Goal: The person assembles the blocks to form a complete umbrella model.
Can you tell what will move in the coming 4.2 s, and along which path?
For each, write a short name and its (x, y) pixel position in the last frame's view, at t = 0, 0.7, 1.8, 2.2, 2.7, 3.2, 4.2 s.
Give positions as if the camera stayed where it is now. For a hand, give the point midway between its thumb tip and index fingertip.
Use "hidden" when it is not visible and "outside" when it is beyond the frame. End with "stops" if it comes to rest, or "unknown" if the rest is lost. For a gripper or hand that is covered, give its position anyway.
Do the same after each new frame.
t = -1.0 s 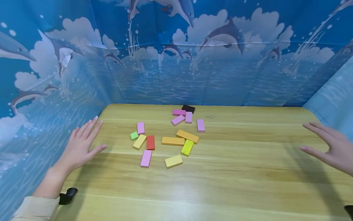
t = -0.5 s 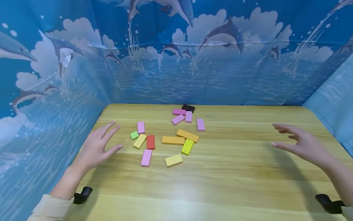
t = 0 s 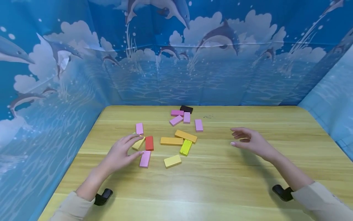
left hand: (149, 145) (168, 154) (180, 162) stops
right hand: (236, 136) (205, 143) (194, 145) stops

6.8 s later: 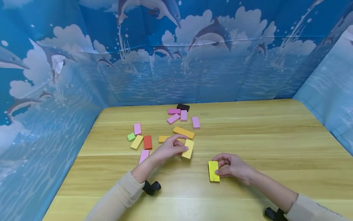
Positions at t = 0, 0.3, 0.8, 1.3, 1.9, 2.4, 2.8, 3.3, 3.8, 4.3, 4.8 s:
pale yellow block: (188, 149) (193, 149) (197, 151) (199, 151) (201, 151) (203, 152) (205, 154) (206, 156) stops
left hand: (194, 143) (199, 143) (202, 146) (203, 146) (205, 146) (207, 147) (210, 150) (211, 153) (211, 154) (210, 154) (207, 153)
right hand: (220, 167) (219, 170) (216, 171) (216, 168) (218, 182) (219, 186) (220, 186) (221, 187) (221, 186) (215, 176) (213, 173)

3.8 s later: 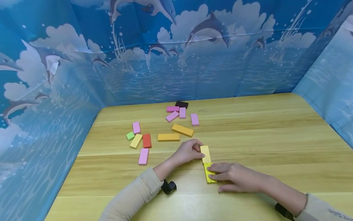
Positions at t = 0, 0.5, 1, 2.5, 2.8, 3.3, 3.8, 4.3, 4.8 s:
pink block: (143, 157) (143, 157) (143, 157) (143, 157) (143, 157) (143, 157) (143, 158) (146, 157) (153, 156)
left hand: (210, 151) (209, 151) (205, 151) (155, 145) (149, 148) (149, 152) (150, 155) (152, 154) (158, 152)
right hand: (219, 184) (213, 174) (211, 171) unknown

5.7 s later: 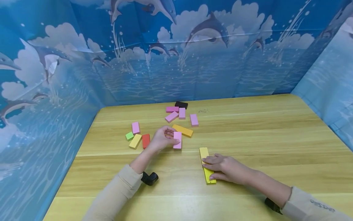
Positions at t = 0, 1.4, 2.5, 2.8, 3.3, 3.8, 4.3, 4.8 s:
pink block: (178, 140) (200, 139) stops
left hand: (183, 136) (205, 136) (206, 138) (206, 141) (215, 160) stops
right hand: (212, 172) (211, 172) (211, 172) (213, 164) (222, 147) (218, 136) (201, 128) (190, 131)

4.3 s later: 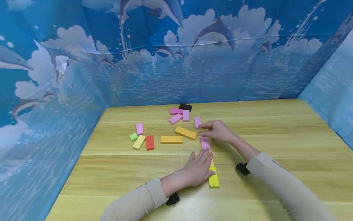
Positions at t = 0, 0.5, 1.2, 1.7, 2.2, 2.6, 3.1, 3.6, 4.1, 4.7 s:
long orange block: (186, 133) (186, 133) (185, 132) (193, 129) (207, 131) (214, 133) stops
right hand: (204, 131) (194, 133) (195, 133) (203, 130) (218, 131) (225, 133) (225, 133) (225, 133) (224, 132) (214, 146)

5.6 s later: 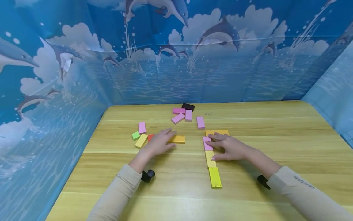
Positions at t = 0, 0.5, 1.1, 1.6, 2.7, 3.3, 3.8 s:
long orange block: (176, 139) (176, 139) (174, 139) (175, 139) (182, 133) (191, 133) (195, 134)
left hand: (182, 138) (179, 139) (177, 139) (176, 140) (183, 135) (191, 134) (195, 134)

